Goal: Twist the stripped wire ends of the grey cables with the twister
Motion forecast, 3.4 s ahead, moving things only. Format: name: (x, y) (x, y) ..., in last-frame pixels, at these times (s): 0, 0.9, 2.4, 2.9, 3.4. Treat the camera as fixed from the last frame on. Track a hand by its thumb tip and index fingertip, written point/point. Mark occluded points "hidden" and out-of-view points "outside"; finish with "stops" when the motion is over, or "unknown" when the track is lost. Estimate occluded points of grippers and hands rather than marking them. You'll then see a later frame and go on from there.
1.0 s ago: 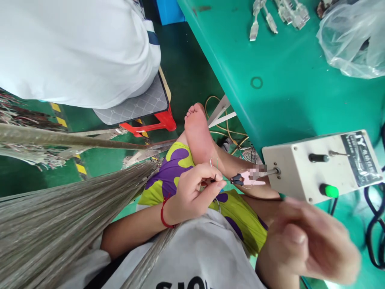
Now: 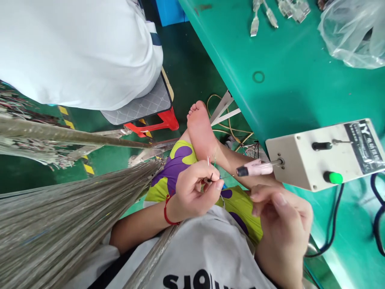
grey cable with stripped wires: (206, 181) (212, 178) (215, 175) (215, 175) (211, 177)
left hand: (224, 183)/(218, 184) (231, 178)/(225, 177) (232, 176)/(226, 177) (231, 174)/(225, 178) (226, 178)/(221, 179)
right hand: (270, 190)/(253, 199) (276, 160)/(248, 154) (272, 167)/(236, 179) unknown

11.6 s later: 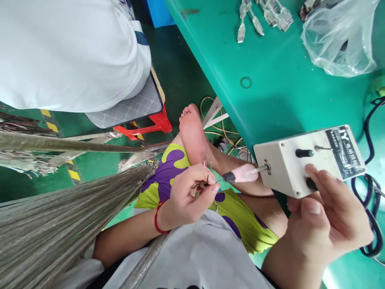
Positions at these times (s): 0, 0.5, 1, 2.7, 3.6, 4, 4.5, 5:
grey cable with stripped wires: (203, 185) (203, 226) outside (168, 178) (143, 199) (143, 211) stops
grey cable with stripped wires: hidden hidden hidden hidden (180, 208) (180, 207) (216, 212) (223, 201)
left hand: (219, 185)/(215, 189) (222, 212)/(218, 217) (239, 272)/(247, 266) (192, 190)/(190, 189) (201, 196)/(194, 191) unknown

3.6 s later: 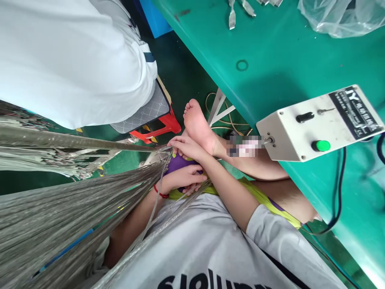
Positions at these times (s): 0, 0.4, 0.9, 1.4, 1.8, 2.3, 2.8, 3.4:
grey cable with stripped wires: (194, 193) (193, 192) (228, 194) (231, 180) (219, 179) (216, 173) (223, 176) (221, 174)
right hand: (170, 142)/(168, 147) (181, 166)/(179, 170) (237, 195)/(230, 199) (233, 181)/(220, 181) (221, 178)/(214, 179) (220, 176)/(219, 169) (237, 173)/(229, 171) (228, 172)/(226, 175)

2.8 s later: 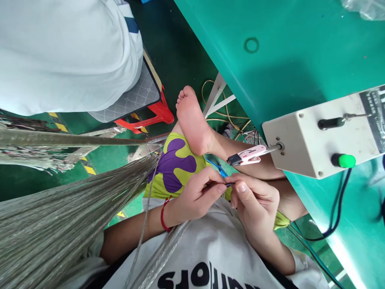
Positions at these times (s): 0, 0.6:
right hand: (236, 182)/(227, 178) (226, 181)/(223, 183)

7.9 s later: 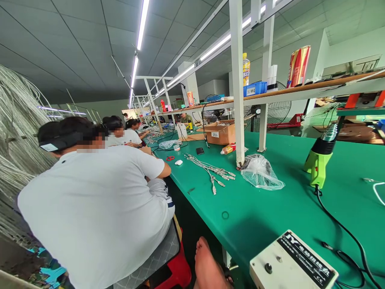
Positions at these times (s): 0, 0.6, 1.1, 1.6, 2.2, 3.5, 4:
right hand: (199, 253)/(191, 260) (212, 277)/(213, 262) outside outside outside outside outside

